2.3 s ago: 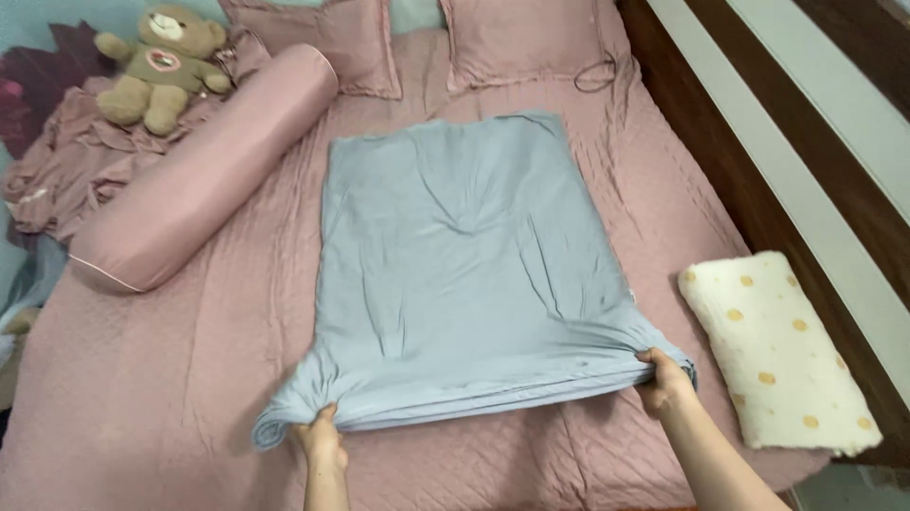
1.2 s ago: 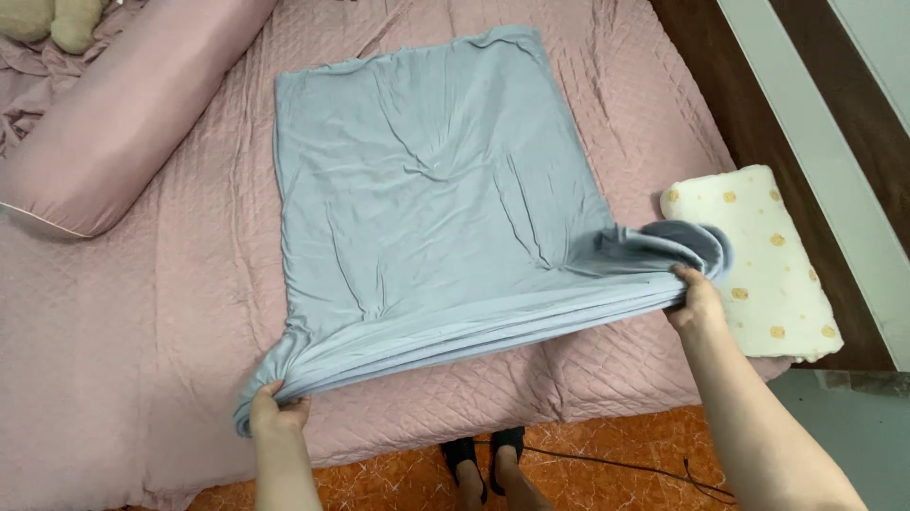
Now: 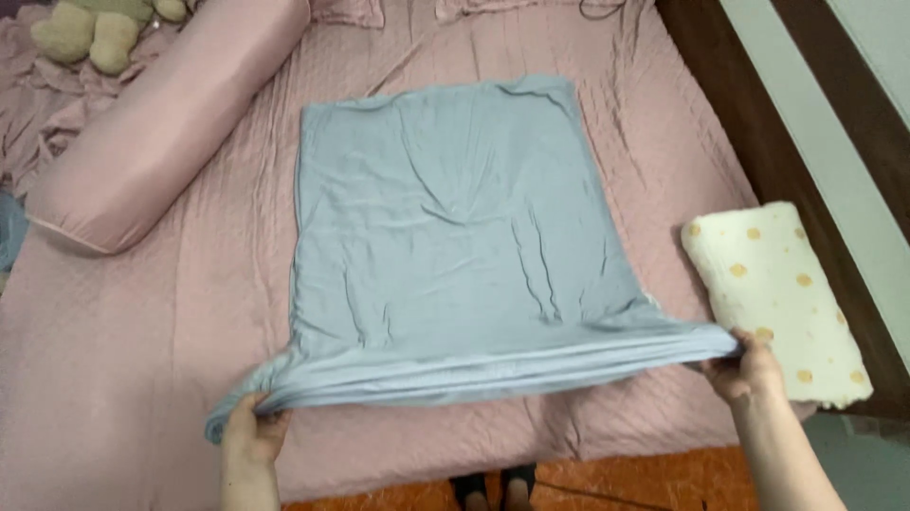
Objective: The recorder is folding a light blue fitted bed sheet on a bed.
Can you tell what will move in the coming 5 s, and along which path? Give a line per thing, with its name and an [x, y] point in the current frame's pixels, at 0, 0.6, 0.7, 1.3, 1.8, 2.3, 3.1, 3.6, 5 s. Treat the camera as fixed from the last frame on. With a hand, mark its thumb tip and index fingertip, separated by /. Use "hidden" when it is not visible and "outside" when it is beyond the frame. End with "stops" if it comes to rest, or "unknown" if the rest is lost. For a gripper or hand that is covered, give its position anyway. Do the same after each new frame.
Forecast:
light blue bed sheet: [455, 255] [444, 182] [434, 165] [434, 165] [449, 232] [473, 295] [478, 353] [447, 352] [462, 330]
left hand: [261, 397]/[263, 393] [233, 145]/[224, 173] [247, 183]/[220, 201] [352, 290]/[359, 295] [358, 309]/[348, 316] [376, 430]/[364, 431] [397, 352]/[378, 333] [395, 277]/[399, 253] [373, 287]/[381, 270]
right hand: [742, 330]/[727, 331] [641, 71]/[641, 88] [613, 111]/[607, 116] [583, 249]/[582, 262] [605, 270]/[608, 280] [636, 410]/[640, 420] [600, 334]/[604, 317] [554, 271]/[545, 235] [596, 271]/[587, 255]

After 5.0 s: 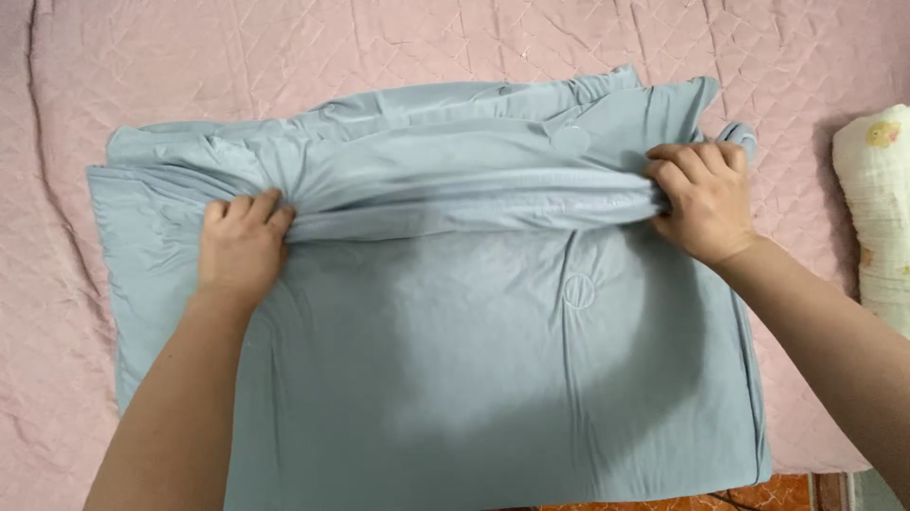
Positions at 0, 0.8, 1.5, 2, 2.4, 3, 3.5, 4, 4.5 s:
light blue bed sheet: [434, 301] [411, 302] [380, 317] [466, 310] [472, 302] [463, 253] [441, 245] [394, 269] [412, 279]
left hand: [279, 236]/[287, 205] [230, 231]/[200, 164] [208, 215]/[215, 149] [257, 278]/[253, 211] [237, 241]/[235, 220] [254, 155]/[186, 61] [312, 349]/[273, 326] [203, 398]/[161, 398] [296, 367]/[269, 360]
right hand: [655, 197]/[647, 172] [613, 191]/[602, 123] [652, 291]/[647, 276] [743, 296]/[751, 279] [779, 238]/[777, 203] [675, 107]/outside [551, 367]/[564, 324] [490, 359]/[485, 318] [280, 330]/[271, 289]

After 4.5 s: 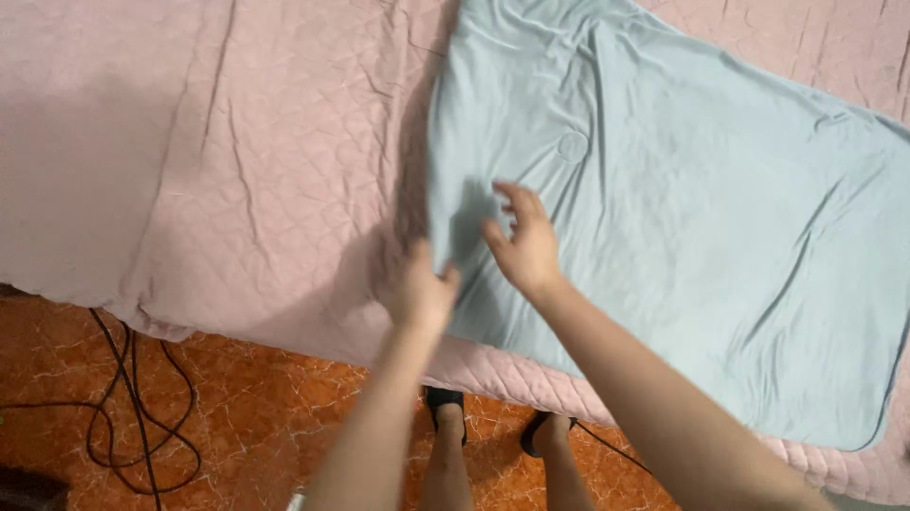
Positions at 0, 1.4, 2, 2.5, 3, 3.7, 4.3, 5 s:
light blue bed sheet: [661, 227] [730, 252] [900, 282] outside outside [842, 279] [821, 393] [708, 321]
left hand: [458, 270]/[431, 253] [744, 448]/[712, 368] outside/[831, 450] [656, 409]/[657, 364] [591, 394]/[660, 376] [582, 368]/[615, 347] [606, 398]/[632, 386] [626, 237]/[580, 210]
right hand: [486, 225]/[499, 185] [770, 195]/[772, 189] [868, 266]/[876, 239] [839, 411]/[879, 394] [762, 450]/[765, 396] [796, 428]/[760, 396] outside/[809, 505] [890, 419]/outside

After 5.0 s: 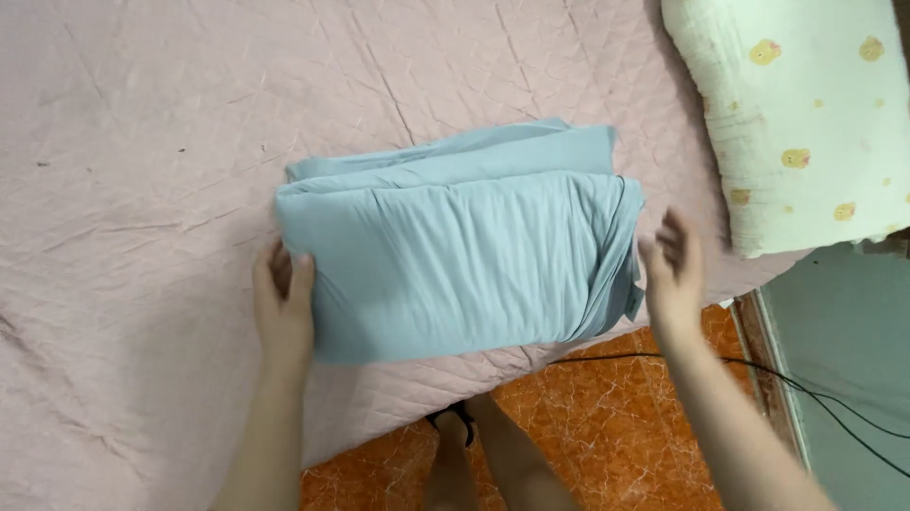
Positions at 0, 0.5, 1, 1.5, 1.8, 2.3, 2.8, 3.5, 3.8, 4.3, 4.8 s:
light blue bed sheet: [458, 248] [465, 253] [463, 219] [446, 218] [437, 220] [409, 227] [434, 173] [447, 201] [455, 217] [465, 245] [444, 247]
left hand: [311, 248]/[279, 236] [345, 314]/[323, 312] [246, 261]/[272, 278] [418, 179]/[394, 145] [410, 126]/[397, 128] [261, 351]/[226, 328] [346, 315]/[296, 279] [310, 323]/[297, 276] [295, 221]/[269, 220] [295, 206]/[293, 226] [268, 208]/[252, 241]
right hand: [636, 234]/[667, 206] [607, 295]/[630, 286] [686, 171]/[687, 158] [595, 265]/[643, 240] [567, 282]/[614, 254] [564, 297]/[598, 260] [568, 253]/[623, 220] [646, 241]/[639, 219] [587, 159]/[609, 150] [607, 187]/[620, 213] [560, 145]/[574, 155]

